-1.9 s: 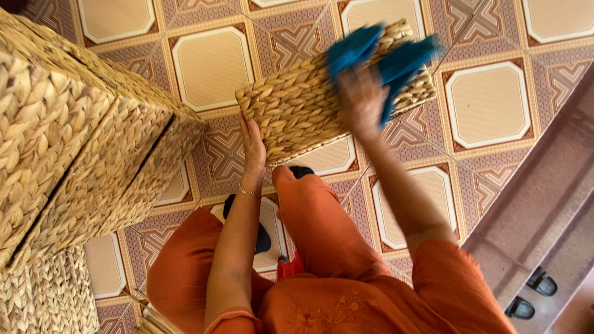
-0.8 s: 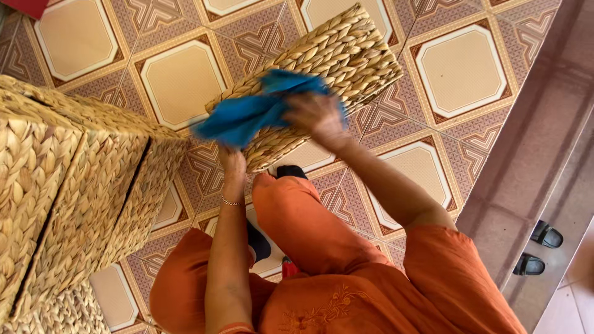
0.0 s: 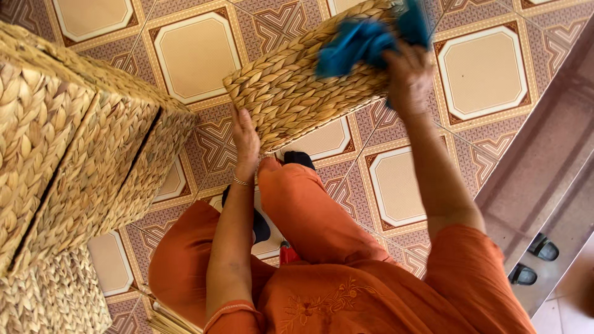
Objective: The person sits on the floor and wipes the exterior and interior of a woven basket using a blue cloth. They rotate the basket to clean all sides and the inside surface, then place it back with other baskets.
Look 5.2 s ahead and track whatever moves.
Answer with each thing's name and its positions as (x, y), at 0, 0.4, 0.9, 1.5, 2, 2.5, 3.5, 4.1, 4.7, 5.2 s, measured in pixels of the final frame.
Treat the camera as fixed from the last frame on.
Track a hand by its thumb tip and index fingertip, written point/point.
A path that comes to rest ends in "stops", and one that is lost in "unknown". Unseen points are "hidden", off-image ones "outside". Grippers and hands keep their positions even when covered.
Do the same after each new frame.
woven rectangular basket: (320, 72) (330, 77) (328, 83) (306, 66) (324, 88) (333, 73) (333, 76) (317, 83) (325, 91) (338, 100)
blue cloth: (371, 45) (279, 95) (391, 23) (411, 33) (374, 69) (299, 97) (382, 32) (378, 77) (313, 138) (329, 99)
left hand: (242, 112)/(235, 102) (241, 114)/(245, 103) (250, 107)/(240, 99) (265, 120)/(221, 91) (275, 141)/(255, 125) (276, 138)/(254, 122) (281, 130)/(254, 113) (269, 138)/(249, 128) (276, 150)/(263, 134) (264, 151)/(270, 149)
right hand: (391, 59)/(385, 52) (278, 136)/(267, 124) (423, 35)/(427, 33) (418, 48)/(423, 40) (368, 93)/(374, 59) (308, 114)/(299, 106) (380, 38)/(388, 17) (392, 83)/(391, 78) (339, 135)/(340, 139) (340, 128)/(338, 114)

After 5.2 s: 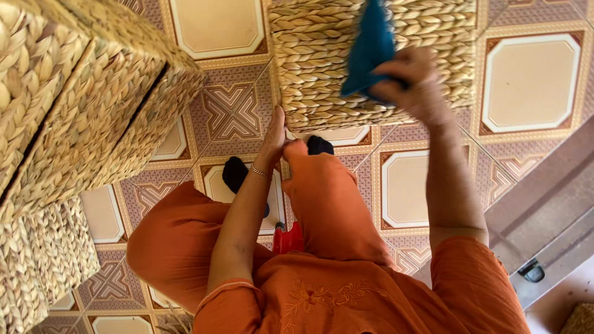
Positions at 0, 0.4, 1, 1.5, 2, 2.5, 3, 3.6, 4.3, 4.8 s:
woven rectangular basket: (371, 58) (377, 40) (333, 61) (305, 24) (399, 25) (392, 20) outside (394, 8) (372, 30) (368, 18)
blue cloth: (371, 54) (328, 55) (424, 36) (419, 36) (485, 12) outside (316, 34) outside outside (427, 1)
left hand: (279, 104)/(285, 103) (286, 101)/(282, 84) (274, 68)/(242, 56) (255, 106)/(227, 78) (306, 82)/(285, 69) (309, 77)/(284, 53) (299, 59)/(290, 50) (317, 67)/(286, 40) (297, 83)/(275, 67) (278, 58)/(265, 42)
right hand: (376, 91)/(377, 74) (325, 60)/(310, 47) (424, 13)/(435, 16) (425, 23)/(419, 24) (467, 1)/outside outside (306, 53)/(293, 41) (425, 11)/outside (484, 16)/outside (454, 29)/(450, 5)

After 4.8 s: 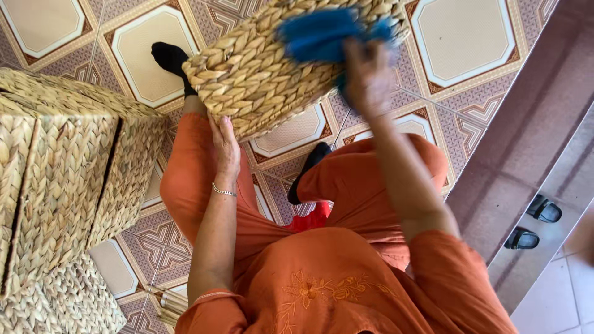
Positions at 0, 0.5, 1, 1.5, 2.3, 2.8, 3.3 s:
woven rectangular basket: (292, 60) (316, 70) (303, 89) (322, 85) (302, 111) (309, 114) (307, 112)
blue cloth: (329, 39) (276, 116) (376, 53) (402, 39) (401, 70) (427, 89) (315, 118)
left hand: (223, 117)/(211, 105) (256, 150)/(237, 137) (263, 161)/(219, 127) (250, 111)/(252, 110) (255, 60)/(251, 23) (219, 110)/(226, 135) (223, 111)/(229, 122)
right hand: (361, 55)/(349, 38) (286, 160)/(270, 145) (392, 67)/(394, 45) (416, 58)/(423, 40) (403, 82)/(415, 60) (468, 85)/(449, 63) (288, 153)/(285, 146)

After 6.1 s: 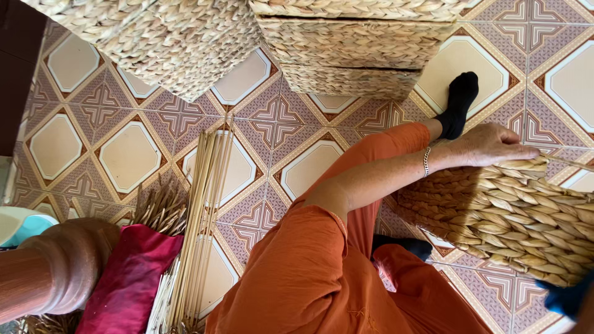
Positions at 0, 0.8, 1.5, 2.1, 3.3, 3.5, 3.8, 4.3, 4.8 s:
woven rectangular basket: (501, 213) (552, 207) (579, 199) (581, 202) (582, 195) (567, 173) (542, 130) (548, 146) (537, 146)
blue cloth: (568, 297) outside outside (564, 222) outside outside (546, 226) (469, 243) outside
left hand: (530, 156)/(502, 163) (552, 147)/(539, 145) outside/(582, 118) (560, 129)/(550, 130) (579, 104)/(553, 109) (577, 81)/(560, 85) (555, 37)/(535, 45) (581, 45)/(555, 54) (492, 77)/(480, 80)
right hand: (555, 241)/(565, 242) outside unknown

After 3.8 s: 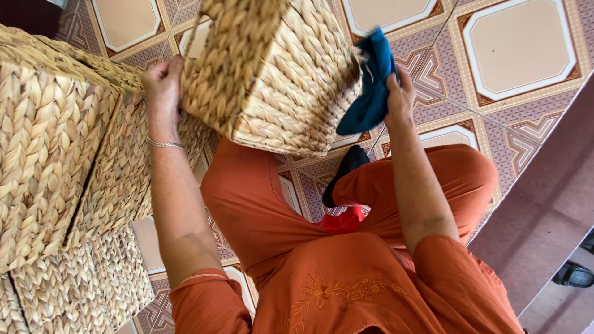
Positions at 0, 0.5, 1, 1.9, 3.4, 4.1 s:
woven rectangular basket: (269, 74) (285, 73) (279, 84) (302, 86) (302, 87) (303, 100)
blue cloth: (369, 83) (370, 145) (352, 70) (223, 106) (251, 123) (280, 120)
left hand: (182, 60)/(187, 71) (185, 57)/(196, 64) (196, 115)/(206, 113) (227, 132)/(219, 110) (239, 126)/(215, 106) (233, 127)/(217, 107)
right hand: (387, 74)/(390, 63) (376, 100)/(379, 95) (367, 78)/(373, 59) (264, 145)/(250, 133) (292, 161)/(271, 145) (307, 166)/(288, 144)

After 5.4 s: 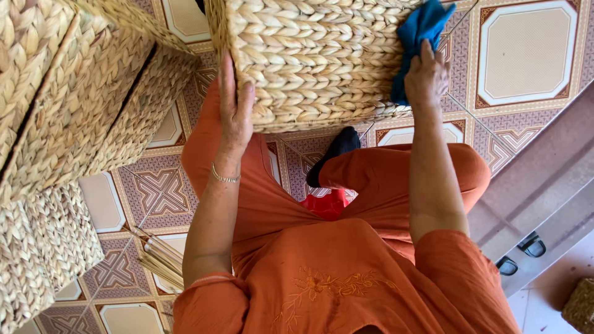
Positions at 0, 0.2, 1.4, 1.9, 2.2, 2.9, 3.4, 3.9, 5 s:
woven rectangular basket: (316, 58) (325, 59) (350, 40) (349, 39) (339, 43) (346, 43) (344, 49) (342, 48) (346, 52)
blue cloth: (420, 42) (369, 53) (460, 90) (486, 89) (442, 13) (390, 34) (271, 101) (433, 36) (494, 62)
left hand: (246, 82)/(225, 48) (249, 76)/(232, 44) (274, 102)/(245, 39) (260, 100)/(235, 82) (258, 75)/(237, 61) (257, 85)/(243, 70) (258, 87)/(247, 72) (256, 84)/(242, 69) (235, 106)/(237, 92)
right hand: (413, 53)/(424, 34) (370, 83)/(365, 63) (452, 88)/(464, 67) (491, 90)/(508, 67) (438, 53)/(464, 20) (417, 63)/(407, 48) (289, 123)/(273, 106) (420, 68)/(420, 48) (502, 77)/(505, 54)

